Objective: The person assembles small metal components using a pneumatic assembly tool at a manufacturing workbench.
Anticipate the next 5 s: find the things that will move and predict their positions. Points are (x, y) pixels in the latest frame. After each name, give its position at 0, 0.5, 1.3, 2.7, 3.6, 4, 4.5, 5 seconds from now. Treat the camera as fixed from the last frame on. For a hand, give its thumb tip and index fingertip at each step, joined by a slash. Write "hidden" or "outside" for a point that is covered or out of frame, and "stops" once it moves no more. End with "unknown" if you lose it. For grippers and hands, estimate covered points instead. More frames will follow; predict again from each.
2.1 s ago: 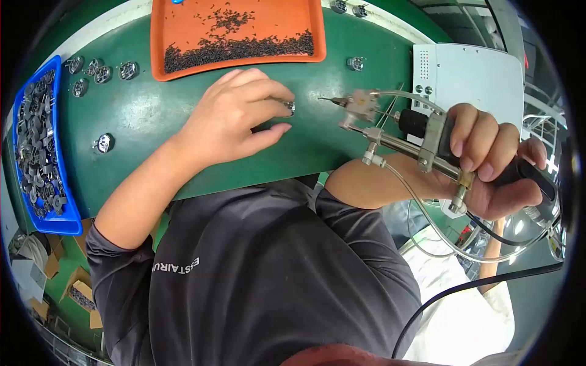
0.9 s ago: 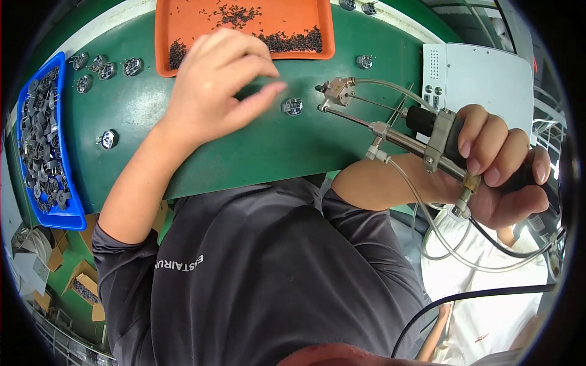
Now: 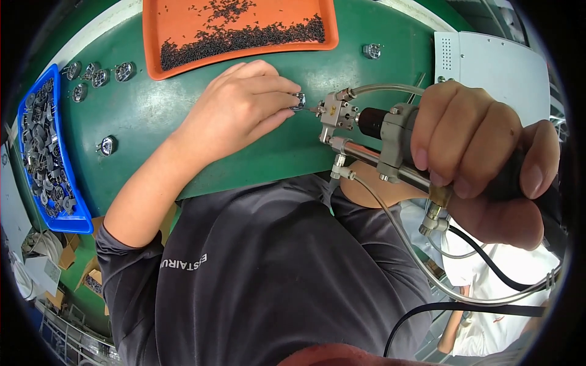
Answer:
pneumatic screwdriver: (403, 137) (395, 131) (450, 166) (429, 159) (446, 141) (418, 139) (396, 140) (391, 141)
small round metal component: (298, 101) (298, 97) (34, 115) hidden hidden hidden hidden hidden
small round metal component: hidden hidden hidden (316, 105) (295, 100) (297, 99) (296, 100) hidden
left hand: (285, 114)/(290, 99) (285, 109)/(290, 96) (48, 83)/(44, 82) (311, 113)/(314, 94) (285, 117)/(290, 104) (283, 111)/(287, 98) (284, 112)/(287, 98) unknown
right hand: (505, 248)/(523, 199) (501, 247)/(517, 195) (515, 251)/(532, 196) (517, 288)/(541, 234) (540, 252)/(551, 199) (523, 272)/(540, 207) (501, 283)/(526, 224) (486, 283)/(506, 221)

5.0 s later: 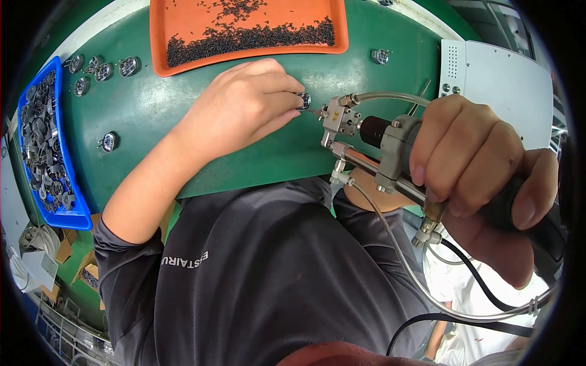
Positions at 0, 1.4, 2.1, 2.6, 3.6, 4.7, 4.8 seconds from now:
pneumatic screwdriver: (399, 148) (448, 156) (450, 150) (427, 144) (415, 125) (439, 147) (423, 152)
small round metal component: hidden hidden outside (302, 95) (303, 91) (308, 99) (308, 100)
right hand: (485, 288)/(507, 231) (509, 261)/(522, 202) (529, 258)/(547, 211) (514, 272)/(532, 210) (513, 267)/(525, 195) (532, 257)/(541, 201) (517, 278)/(532, 220)

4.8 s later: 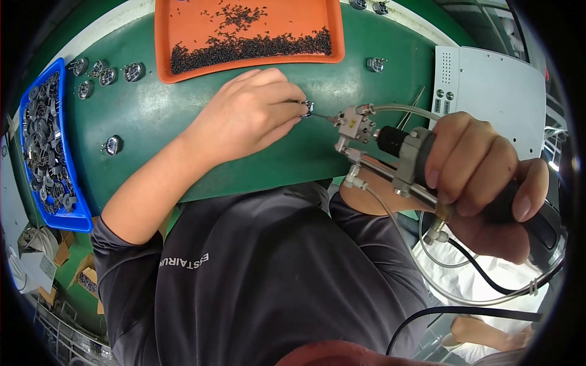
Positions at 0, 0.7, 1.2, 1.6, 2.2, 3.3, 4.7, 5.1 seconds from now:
pneumatic screwdriver: (415, 158) (397, 158) (367, 161) (442, 168) (440, 158) (406, 142) (398, 158) (383, 154)
small round metal component: (135, 72) (135, 72) (135, 72) (135, 72) (133, 71) (304, 107) (303, 108) (299, 105)
left hand: (291, 120)/(300, 109) (291, 119)/(300, 108) (296, 122)/(297, 114) (41, 107)/(34, 106) (134, 84)/(131, 73) (294, 119)/(296, 108) (290, 120)/(296, 107) (289, 117)/(293, 104)
right hand: (509, 274)/(519, 218) (493, 294)/(510, 228) (452, 253)/(479, 183) (505, 262)/(521, 209) (510, 266)/(532, 218) (505, 257)/(515, 197) (504, 276)/(513, 220) (487, 287)/(501, 214)

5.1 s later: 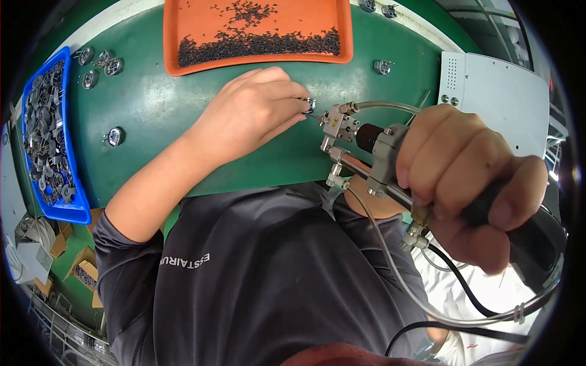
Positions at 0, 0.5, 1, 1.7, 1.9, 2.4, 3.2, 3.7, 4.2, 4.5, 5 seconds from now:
pneumatic screwdriver: (394, 156) (451, 187) (442, 164) (420, 159) (416, 151) (405, 146) (411, 158) (400, 156) (401, 158) (398, 156) (393, 156)
small round metal component: (309, 105) (119, 56) hidden hidden hidden hidden hidden hidden hidden hidden hidden
small round metal component: (115, 136) (117, 135) (119, 133) (308, 111) stops
left hand: (297, 117)/(303, 104) (132, 76)/(126, 70) (122, 143)/(111, 136) (297, 124)/(303, 113) (298, 122)/(306, 110) stops
right hand: (488, 288)/(503, 217) (510, 274)/(532, 230) (508, 262)/(528, 209) (511, 268)/(527, 218) (509, 263)/(524, 205) (509, 190)/(502, 148) (516, 266)/(526, 210) (499, 300)/(511, 212) (494, 293)/(511, 232) (495, 296)/(512, 231) (489, 310)/(506, 227)

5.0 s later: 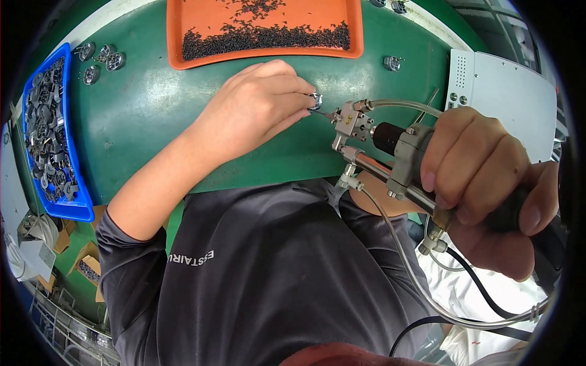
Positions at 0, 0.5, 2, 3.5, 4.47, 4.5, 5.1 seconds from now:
pneumatic screwdriver: (412, 157) (408, 154) (391, 171) (450, 152) (422, 143) (422, 143) (459, 175)
small round metal component: hidden hidden hidden (303, 79) (311, 104) stops
left hand: (302, 113)/(308, 100) (303, 113)/(308, 99) (307, 115)/(313, 104) (286, 82)/(288, 73) (302, 115)/(304, 104) stops
right hand: (498, 321)/(524, 242) (488, 315)/(518, 245) (473, 281)/(510, 210) (523, 293)/(559, 210) (516, 302)/(548, 233) (517, 301)/(547, 229) (534, 286)/(550, 250)

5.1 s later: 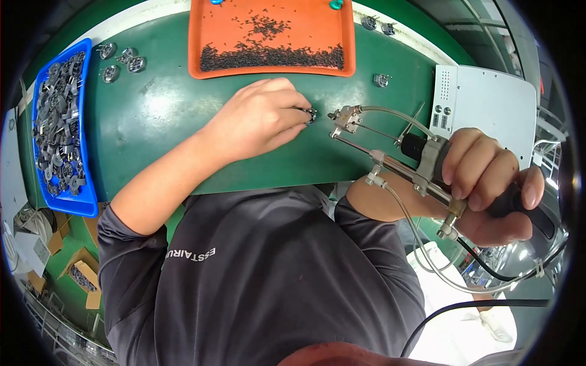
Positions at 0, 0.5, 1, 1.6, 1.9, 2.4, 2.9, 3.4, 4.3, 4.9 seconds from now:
pneumatic screwdriver: (434, 161) (404, 153) (385, 142) (436, 165) (431, 150) (434, 142) (415, 146) (397, 134) (425, 152) (395, 150)
small round metal component: hidden hidden hidden hidden outside (226, 16) (307, 116) (308, 115) stops
left hand: (299, 127)/(303, 119) (299, 125)/(306, 115) (299, 120)/(307, 111) (115, 62)/(109, 57) (62, 53)/(50, 71) outside (302, 126)/(304, 116) stops
right hand: (523, 250)/(527, 205) (507, 251)/(505, 188) (491, 261)/(496, 191) (504, 254)/(518, 198) (498, 238)/(509, 184) (507, 234)/(517, 180) (507, 244)/(515, 179) (500, 240)/(500, 165) (523, 230)/(523, 184) (498, 248)/(497, 188)

